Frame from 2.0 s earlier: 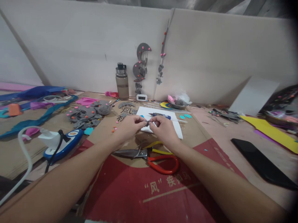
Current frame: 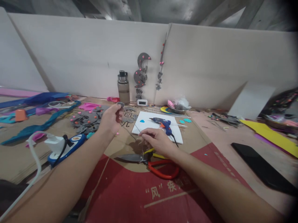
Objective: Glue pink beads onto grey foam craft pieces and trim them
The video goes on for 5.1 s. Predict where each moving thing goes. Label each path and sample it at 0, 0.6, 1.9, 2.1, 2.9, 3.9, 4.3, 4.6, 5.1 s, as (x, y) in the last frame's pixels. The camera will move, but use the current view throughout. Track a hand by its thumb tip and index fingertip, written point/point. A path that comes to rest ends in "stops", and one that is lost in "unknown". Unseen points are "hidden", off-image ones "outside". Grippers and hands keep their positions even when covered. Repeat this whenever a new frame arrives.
small grey foam piece on a string: (121, 106) (133, 112) (134, 116) (134, 116) (135, 115) (141, 117) (147, 121) stops
blue hot glue gun: (163, 123) (163, 123) (152, 116) (152, 117) (153, 117) (158, 123) (163, 123) hidden hidden
left hand: (123, 107)/(120, 108) (135, 113)/(133, 115) (135, 116)/(132, 118) (137, 116)/(134, 118) (137, 115)/(133, 118) (141, 120)/(141, 119) (145, 124)/(146, 123) (147, 124)/(147, 123) (150, 124)/(149, 124)
right hand: (144, 135)/(139, 138) (167, 128)/(168, 129) (151, 126)/(151, 124) (151, 127)/(151, 126) (151, 127)/(150, 124) (157, 122)/(162, 125) (147, 125)/(152, 124) (151, 124)/(151, 125) (152, 122)/(151, 126)

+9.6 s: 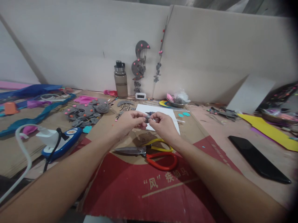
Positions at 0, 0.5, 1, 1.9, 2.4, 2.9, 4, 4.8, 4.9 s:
small grey foam piece on a string: (147, 119) (144, 120) (147, 123) (139, 115) (120, 99) (133, 108) (130, 108) stops
blue hot glue gun: hidden hidden (159, 115) (159, 115) (159, 115) hidden (155, 103) (150, 108) (150, 108)
left hand: (146, 120)/(147, 119) (143, 121)/(143, 123) (145, 124)/(148, 123) (138, 116)/(138, 116) (119, 99)/(118, 98) (133, 108)/(131, 109) (130, 107)/(129, 110) (132, 106)/(131, 110) (131, 106)/(130, 110)
right hand: (150, 120)/(150, 122) (147, 121)/(146, 121) (151, 123)/(150, 124) (146, 123)/(143, 122) (153, 116)/(153, 119) unknown

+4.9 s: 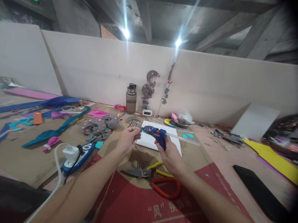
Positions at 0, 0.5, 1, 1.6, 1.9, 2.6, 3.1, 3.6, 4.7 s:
small grey foam piece on a string: (141, 130) (141, 130) (145, 130) (145, 132) (145, 129) (143, 132) (144, 131) (148, 132) (146, 137)
blue hot glue gun: (158, 134) (158, 134) (165, 135) (167, 139) stops
left hand: (142, 129)/(140, 131) (142, 129)/(140, 131) (145, 131)/(143, 131) (143, 134)/(145, 133) (145, 131)/(145, 130) (142, 134)/(142, 133) (142, 133)/(142, 134) (147, 133)/(148, 134) (146, 137)/(145, 139)
right hand: (158, 143)/(157, 138) (158, 143)/(157, 138) (166, 140)/(169, 143) (146, 135)/(151, 134) (149, 132)/(149, 134) (147, 133)/(146, 137) (146, 133)/(148, 137) (151, 133)/(152, 135) (148, 138)/(148, 138)

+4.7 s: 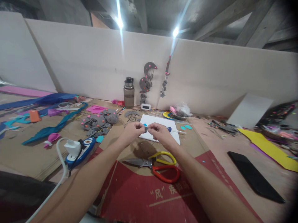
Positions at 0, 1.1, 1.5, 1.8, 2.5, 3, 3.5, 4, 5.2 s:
small grey foam piece on a string: (146, 129) (147, 132) (146, 126) (149, 126) (147, 128) (142, 120) (142, 117) (141, 120) (142, 122)
blue hot glue gun: (167, 129) (167, 129) (167, 129) (167, 129) (167, 129) (165, 129) (164, 130) (172, 117) (159, 127)
left hand: (146, 129)/(145, 132) (146, 134)/(145, 135) (147, 127)/(146, 129) (149, 128)/(149, 128) (148, 127)/(147, 129) (141, 122)/(139, 121) (141, 121)/(140, 120) (139, 122)/(139, 124) (143, 124)/(142, 126)
right hand: (148, 130)/(148, 130) (149, 133)/(147, 130) (150, 128)/(149, 128) (152, 128)/(151, 128) (151, 129)/(149, 130) (152, 126)/(149, 126) (166, 139)/(170, 138) (167, 127)/(166, 123) (158, 134)/(156, 128)

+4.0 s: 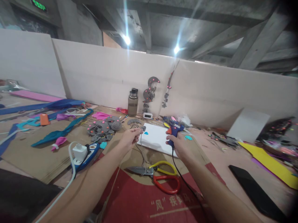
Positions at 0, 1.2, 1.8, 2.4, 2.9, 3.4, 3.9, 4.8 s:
small grey foam piece on a string: (144, 128) (145, 131) (146, 131) (143, 129) (146, 129) (146, 130) (147, 129) (149, 131)
blue hot glue gun: (174, 128) (161, 136) (161, 137) (166, 134) (166, 138) (168, 139) stops
left hand: (143, 130)/(142, 132) (146, 132)/(144, 134) (146, 133)/(145, 134) (143, 131)/(142, 132) (145, 130)/(144, 131) (144, 131)/(145, 130) (148, 130)/(145, 130) (149, 132)/(149, 132)
right hand: (168, 137)/(168, 132) (160, 143)/(158, 137) (160, 144)/(158, 138) (164, 143)/(164, 139) (167, 140)/(170, 140) (145, 134)/(149, 132) (150, 131)/(150, 134) (151, 132)/(152, 136)

